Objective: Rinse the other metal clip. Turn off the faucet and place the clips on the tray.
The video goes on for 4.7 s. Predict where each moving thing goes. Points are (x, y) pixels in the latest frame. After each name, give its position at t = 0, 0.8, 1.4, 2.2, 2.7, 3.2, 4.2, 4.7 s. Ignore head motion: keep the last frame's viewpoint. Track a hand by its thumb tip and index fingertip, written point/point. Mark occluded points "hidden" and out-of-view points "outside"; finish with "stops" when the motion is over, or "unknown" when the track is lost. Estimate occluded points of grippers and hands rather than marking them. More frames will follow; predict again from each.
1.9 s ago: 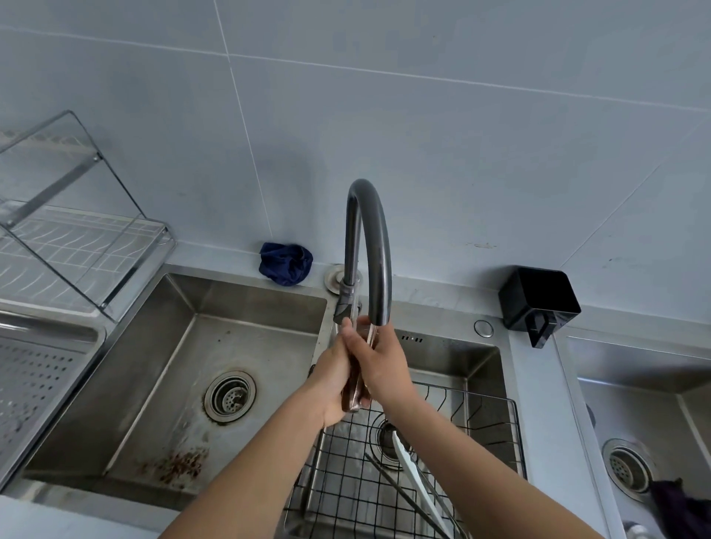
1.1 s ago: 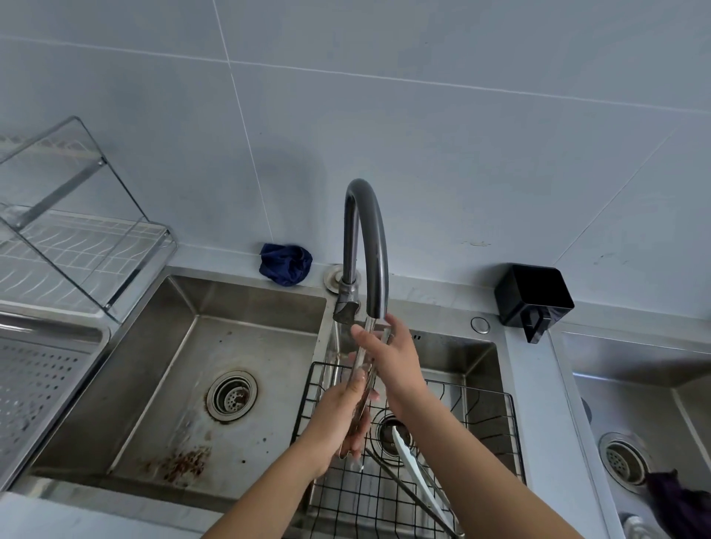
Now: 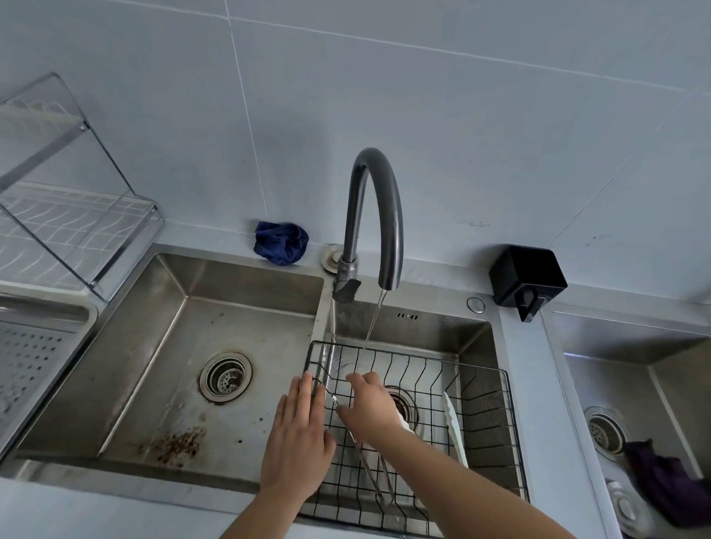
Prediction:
thin metal tongs: (360, 450) (353, 449) (353, 449) (365, 440) (350, 423) (346, 405) (44, 494) outside
thin metal tongs: (407, 463) (407, 463) (407, 463) (407, 463) (414, 455) (412, 424) (210, 443) outside
left hand: (326, 440)/(317, 393) (325, 441)/(317, 394) (325, 440)/(316, 393) (392, 459)/(353, 440) (377, 444)/(349, 432) (368, 437)/(344, 432) outside outside
right hand: (340, 404)/(349, 372) (354, 279)/(361, 294) (367, 293)/(367, 304) (431, 456)/(450, 462) (454, 467)/(469, 486) (449, 440)/(465, 462) (229, 476)/(240, 513) outside

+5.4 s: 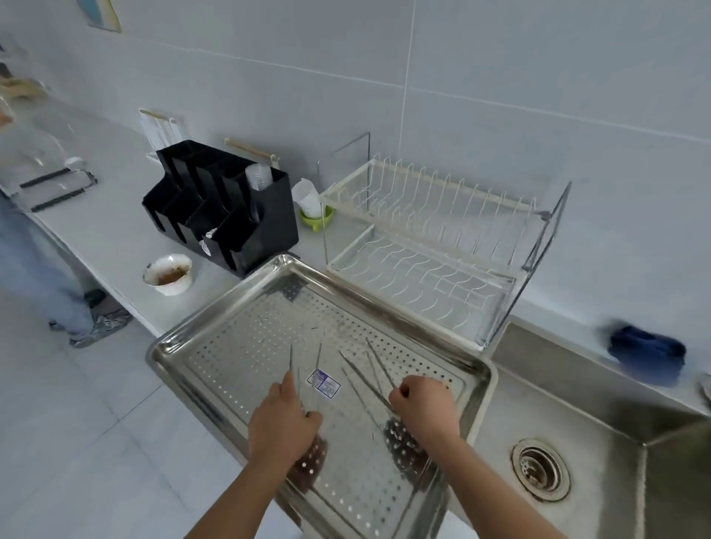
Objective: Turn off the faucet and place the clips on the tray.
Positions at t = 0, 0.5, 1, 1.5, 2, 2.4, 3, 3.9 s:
thin metal tongs: (377, 382) (366, 397) stops
left hand: (315, 408)/(287, 369) (305, 406)/(292, 371) (343, 401)/(343, 359) (448, 468)/(451, 425) outside outside outside outside
right hand: (400, 396)/(409, 410) (381, 416)/(380, 424) (391, 409)/(401, 401) (497, 476)/(507, 463) outside outside outside outside

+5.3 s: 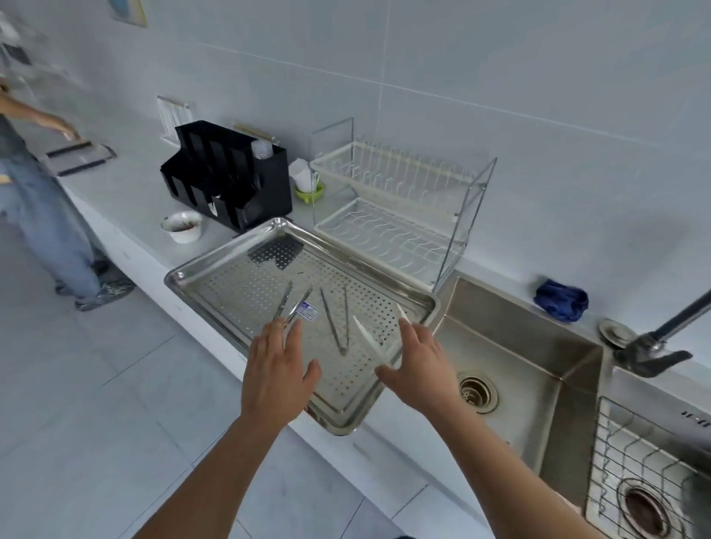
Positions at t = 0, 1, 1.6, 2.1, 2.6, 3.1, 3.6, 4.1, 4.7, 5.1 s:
thin metal tongs: (289, 310) (291, 307) (288, 304) (281, 296) (277, 297) (274, 295) stops
thin metal tongs: (337, 320) (337, 320) (335, 307) (306, 318) (300, 317) (295, 313) stops
white-tipped tongs: (391, 342) (369, 308) stops
left hand: (312, 362)/(293, 325) (302, 310)/(289, 285) (294, 305)/(297, 276) (288, 295)/(291, 263) (283, 297)/(285, 272) (278, 296)/(281, 270) (278, 295)/(281, 269) (277, 295)/(281, 269) (264, 280)/(273, 266) (263, 273)/(275, 267)
right hand: (376, 364)/(400, 314) (351, 315)/(386, 296) (325, 313)/(340, 310) (293, 307)/(326, 304) (288, 307)/(331, 300) (283, 305)/(324, 298) (282, 303)/(322, 296) (281, 303)/(321, 297) (339, 309)/(360, 305) (350, 326)/(376, 327)

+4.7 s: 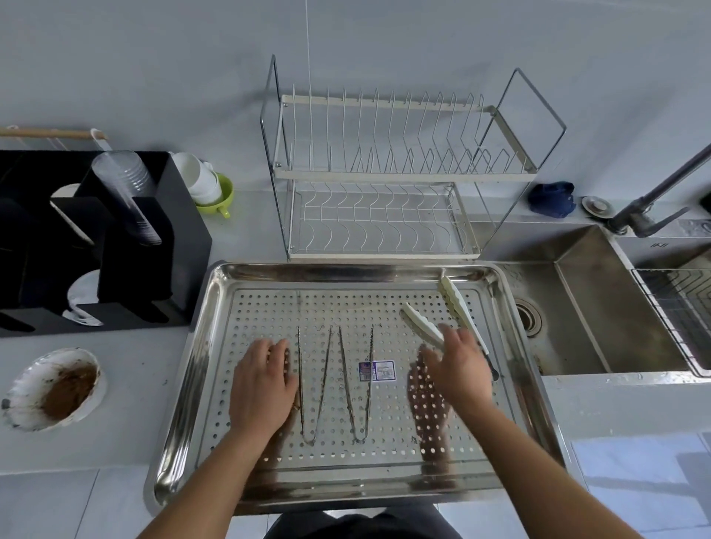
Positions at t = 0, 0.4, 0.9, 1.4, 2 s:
white-tipped tongs: (447, 325) (445, 326) (423, 367) (417, 370) (414, 369)
right hand: (425, 347)/(440, 326) (440, 354)/(465, 335) (403, 383)/(452, 360) (398, 390)/(448, 362) (395, 390)/(444, 361)

